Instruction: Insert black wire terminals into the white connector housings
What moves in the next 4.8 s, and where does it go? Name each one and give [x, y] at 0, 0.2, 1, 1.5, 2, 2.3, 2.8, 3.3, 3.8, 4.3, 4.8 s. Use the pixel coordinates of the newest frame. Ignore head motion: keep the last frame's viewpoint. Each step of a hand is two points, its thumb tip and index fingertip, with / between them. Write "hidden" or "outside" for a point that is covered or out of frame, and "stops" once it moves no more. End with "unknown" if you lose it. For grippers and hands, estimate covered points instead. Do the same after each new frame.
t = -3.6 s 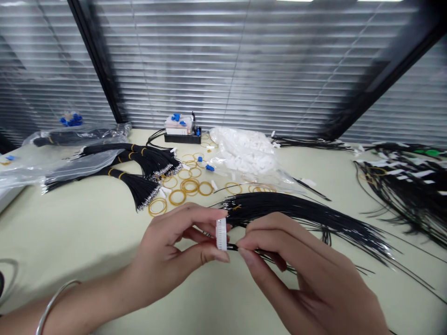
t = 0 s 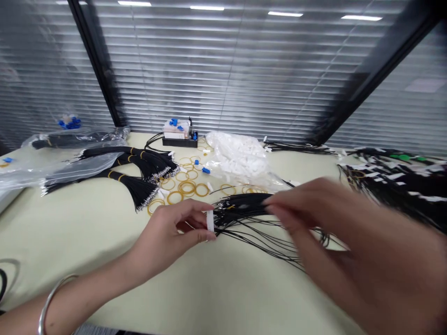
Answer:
white connector housing with black wires: [210, 221] [209, 214] [211, 218] [212, 221] [213, 222] [214, 224] [212, 219] [211, 220] [213, 216] [217, 210] [215, 212]
black wire with terminal: [271, 207] [229, 225] [228, 225] [230, 225] [228, 227] [225, 232] hidden hidden hidden hidden hidden
left hand: [215, 233]/[216, 212] [212, 227]/[212, 205] [213, 230]/[216, 208] [215, 234]/[217, 209] [216, 235]/[219, 212] [216, 236]/[218, 213] [215, 231]/[217, 206] [211, 227]/[218, 213] [215, 228]/[215, 206] [215, 220]/[218, 216] [215, 218]/[223, 227]
right hand: [279, 214]/[270, 212] [241, 226]/[231, 229] [243, 224]/[233, 231] [245, 229]/[235, 237] [243, 231]/[233, 236] [239, 235]/[227, 237] [238, 237]/[235, 225] [238, 230]/[234, 231] [239, 228]/[229, 226] [236, 218]/[231, 218] [237, 221]/[231, 220]

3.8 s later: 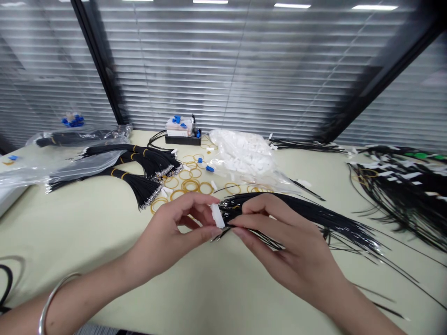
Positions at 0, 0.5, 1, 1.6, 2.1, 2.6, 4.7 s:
white connector housing with black wires: [217, 216] [221, 210] [220, 212] [214, 221] [215, 211] [211, 200] hidden
left hand: [220, 228]/[220, 206] [220, 221]/[223, 217] [221, 219]/[229, 227] [217, 220]/[224, 217] [217, 218]/[222, 221] [210, 207]/[219, 213] [212, 243]/[213, 238]
right hand: [245, 229]/[235, 227] [242, 218]/[236, 218] [244, 222]/[237, 220] [244, 235]/[233, 228] [230, 234]/[235, 235] [246, 222]/[242, 216] [366, 168]/[376, 158]

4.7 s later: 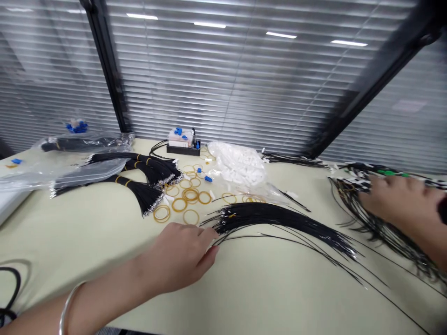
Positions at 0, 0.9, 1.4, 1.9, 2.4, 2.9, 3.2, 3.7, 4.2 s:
white connector housing: hidden [214, 188] [215, 201] [216, 220] [211, 220] [212, 227] [218, 227] [218, 222] [219, 239]
left hand: [213, 247]/[213, 243] [203, 229]/[203, 226] [203, 216]/[204, 198] [219, 229]/[216, 211] [211, 229]/[217, 211] [210, 235]/[219, 222] [214, 237]/[220, 214] [216, 233]/[220, 222] [217, 246]/[228, 226]
right hand: [344, 184]/[351, 176] [209, 192]/[214, 186] [217, 205]/[218, 208] [220, 226]/[220, 235] [223, 232]/[215, 235] [212, 234]/[213, 236] [215, 235]/[216, 240] [221, 223]/[215, 227] [219, 232]/[213, 235]

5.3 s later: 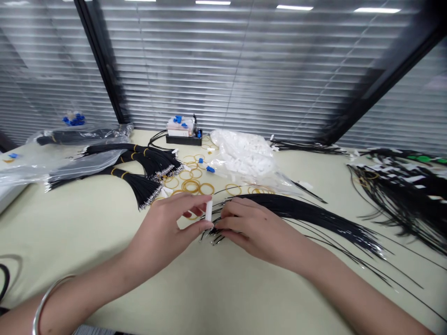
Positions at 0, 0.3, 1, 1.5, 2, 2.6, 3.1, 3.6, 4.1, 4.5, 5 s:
white connector housing: [209, 211] [209, 211] [209, 211] [210, 213] [214, 215] [216, 219] [217, 222] [219, 226] [221, 228] [221, 232] [220, 237]
black wire with terminal: hidden hidden [279, 191] [302, 191] [338, 191] [260, 220] [259, 222] [260, 224] [262, 226] [260, 229] [256, 231]
left hand: [210, 220]/[213, 199] [209, 220]/[212, 199] [209, 221]/[213, 200] [210, 223]/[214, 202] [214, 225]/[217, 201] [217, 230]/[221, 207] [218, 233]/[222, 210] [221, 239]/[227, 215] [224, 246]/[227, 220] [224, 244]/[228, 221] [224, 250]/[228, 230]
right hand: [224, 230]/[217, 232] [221, 230]/[220, 235] [259, 186]/[254, 183] unknown

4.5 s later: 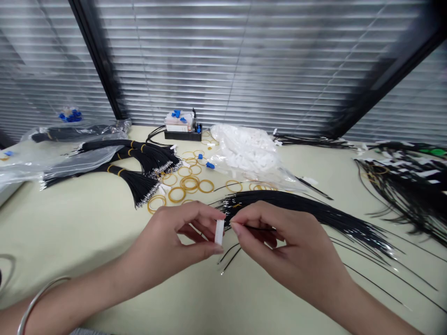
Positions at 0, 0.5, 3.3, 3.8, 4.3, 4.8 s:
white connector housing: [219, 233] [218, 238] [212, 218] [217, 225] [218, 227] [218, 228]
left hand: [222, 246]/[227, 221] [222, 252]/[227, 230] [215, 230]/[216, 207] [219, 240]/[222, 211] [221, 240]/[226, 211] [225, 245]/[225, 217]

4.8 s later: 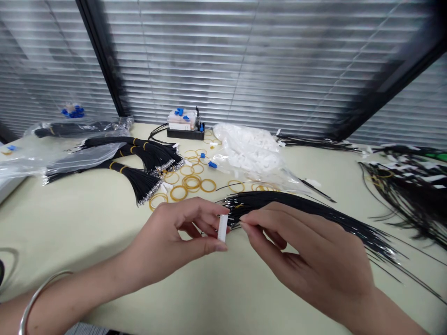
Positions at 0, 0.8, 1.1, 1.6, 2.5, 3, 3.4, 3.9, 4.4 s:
white connector housing: [222, 228] [223, 229] [222, 234] [223, 231] [210, 209] [213, 214] [213, 216] [224, 231] [225, 236]
left hand: [228, 245]/[229, 217] [227, 247]/[230, 218] [224, 245]/[229, 222] [223, 242]/[229, 219] [214, 222]/[214, 199] [216, 226]/[215, 203] [217, 230]/[218, 206] [229, 251]/[229, 218] [231, 258]/[230, 221]
right hand: [252, 224]/[247, 229] [248, 224]/[246, 230] [243, 229]/[240, 231] [243, 226]/[238, 226] [234, 241]/[229, 247] unknown

